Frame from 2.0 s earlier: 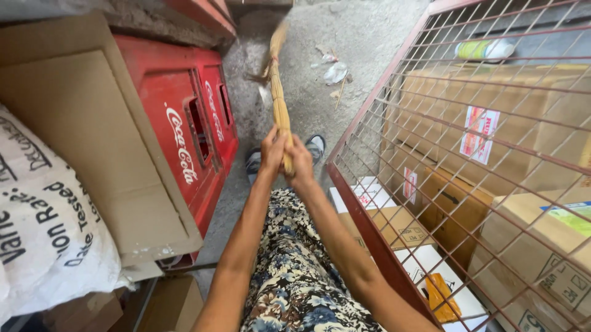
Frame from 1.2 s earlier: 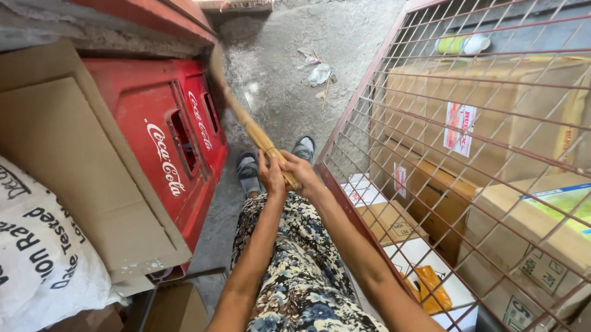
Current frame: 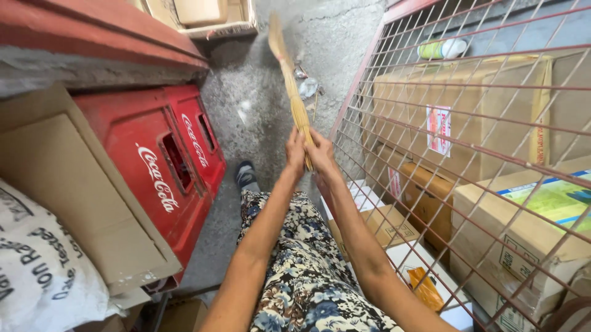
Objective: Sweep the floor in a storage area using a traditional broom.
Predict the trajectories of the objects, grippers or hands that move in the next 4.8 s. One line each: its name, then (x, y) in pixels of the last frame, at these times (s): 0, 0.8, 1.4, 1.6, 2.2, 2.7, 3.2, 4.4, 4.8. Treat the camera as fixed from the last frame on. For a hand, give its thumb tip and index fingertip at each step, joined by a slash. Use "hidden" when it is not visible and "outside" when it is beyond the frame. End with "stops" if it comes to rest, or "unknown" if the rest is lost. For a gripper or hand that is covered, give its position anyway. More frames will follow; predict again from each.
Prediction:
straw broom: (294, 95) (297, 125) (299, 107) (305, 80) (325, 94) (298, 158) (306, 83) outside (325, 83)
left hand: (300, 135)/(296, 127) (294, 176)/(286, 161) (293, 119)/(296, 118) (297, 120)/(293, 107) (317, 111)/(318, 108) (291, 168)/(295, 165) (294, 139)/(294, 125) (338, 75)/(330, 58) (315, 85)/(316, 95)
right hand: (304, 143)/(303, 130) (294, 187)/(298, 176) (294, 119)/(295, 118) (297, 127)/(303, 116) (319, 111)/(320, 111) (292, 165)/(292, 165) (301, 144)/(309, 130) (337, 78)/(347, 67) (311, 92)/(313, 90)

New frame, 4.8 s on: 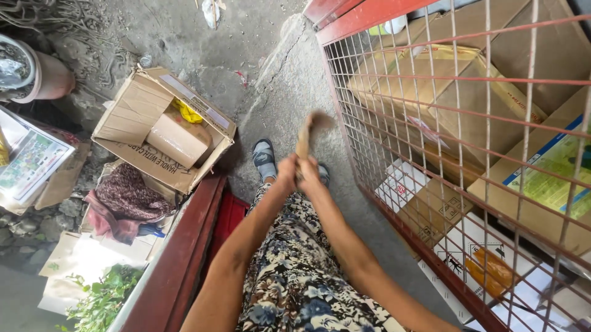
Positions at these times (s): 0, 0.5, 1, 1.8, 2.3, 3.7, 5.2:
straw broom: (303, 143) (290, 115) (261, 111) (293, 107) (299, 186) (294, 104) (276, 99)
left hand: (297, 155)/(303, 158) (290, 162)/(287, 151) (284, 167)/(278, 150) (317, 132)/(317, 123) (326, 178)/(327, 173) (319, 141)/(315, 128) (288, 140)/(286, 130)
right hand: (297, 157)/(298, 153) (292, 166)/(298, 149) (284, 170)/(289, 148) (320, 140)/(313, 126) (332, 188)/(321, 184) (320, 145)/(316, 129) (293, 139)/(297, 124)

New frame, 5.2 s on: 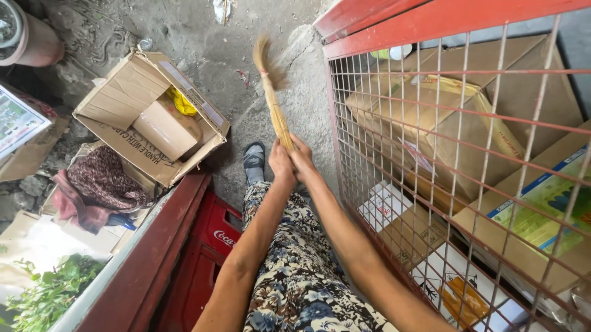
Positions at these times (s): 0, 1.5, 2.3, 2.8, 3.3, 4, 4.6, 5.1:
straw broom: (273, 106) (275, 100) (271, 233) (280, 176) (292, 214) (297, 163) (296, 144) (276, 173)
left hand: (280, 148)/(279, 138) (284, 146)/(280, 135) (302, 247)/(298, 238) (301, 201)/(299, 193) (315, 212)/(320, 209) (289, 178)/(291, 177) (286, 162)/(290, 160) (296, 208)/(289, 196)
right hand: (285, 148)/(291, 134) (289, 146)/(288, 133) (306, 247)/(299, 235) (305, 200)/(299, 191) (319, 216)/(314, 214) (295, 175)/(293, 177) (292, 162)/(293, 153) (300, 207)/(295, 197)

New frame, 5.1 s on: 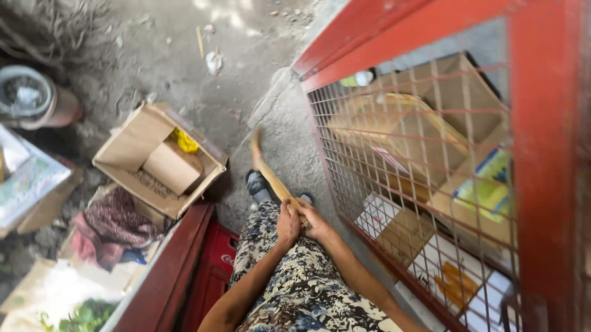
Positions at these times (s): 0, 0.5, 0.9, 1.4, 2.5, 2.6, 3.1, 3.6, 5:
straw broom: (271, 177) (315, 214) (344, 250) (371, 299) outside outside outside outside outside
red wire mesh gate: (411, 175) (411, 175) (411, 175) (411, 175) (379, 211) (369, 218) (363, 284) stops
left hand: (292, 206)/(285, 198) (329, 231)/(325, 229) (351, 262)/(340, 261) (388, 307)/(380, 300) (400, 303)/(398, 292) (393, 302)/(391, 290) (375, 319)/(370, 312) outside outside
right hand: (295, 205)/(290, 198) (326, 228)/(325, 229) (347, 263)/(343, 261) (368, 286)/(371, 279) (416, 328)/(415, 328) (412, 330)/(410, 329) outside outside outside

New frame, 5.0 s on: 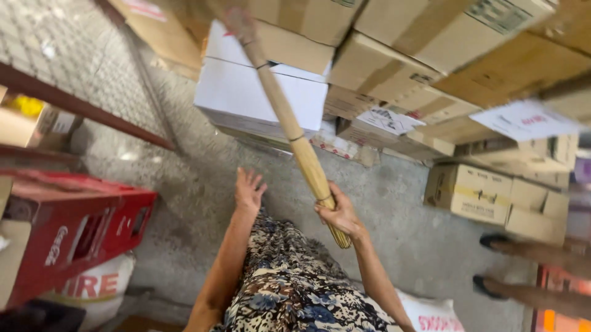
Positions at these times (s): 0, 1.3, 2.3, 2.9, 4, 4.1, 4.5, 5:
straw broom: (294, 134) (218, 193) outside (154, 246) outside outside outside outside
left hand: (240, 171)/(245, 167) (260, 202)/(264, 192) (159, 310)/(154, 309) (189, 232)/(176, 234) outside outside outside outside
right hand: (315, 209)/(315, 187) (288, 200)/(279, 197) (187, 303)/(189, 301) (213, 241)/(219, 245) outside outside outside outside

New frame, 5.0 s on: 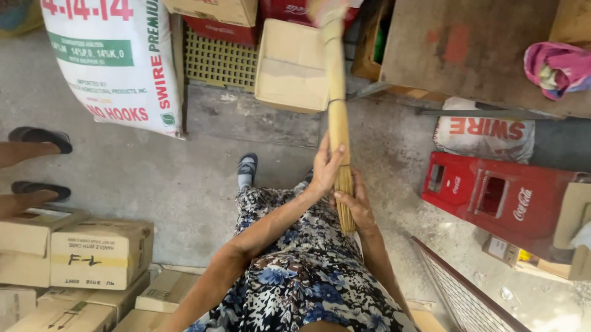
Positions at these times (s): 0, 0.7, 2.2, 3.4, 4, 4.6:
straw broom: (337, 106) (199, 139) (232, 157) (232, 131) (202, 68) (256, 169)
left hand: (343, 147)/(332, 129) (210, 152)/(212, 152) (229, 171)/(236, 176) (236, 154)/(242, 150) (208, 86)/(210, 88) (256, 176)/(249, 182)
right hand: (336, 193)/(343, 167) (204, 154)/(203, 157) (226, 174)/(224, 172) (235, 152)/(238, 144) (204, 86)/(206, 78) (250, 165)/(249, 165)

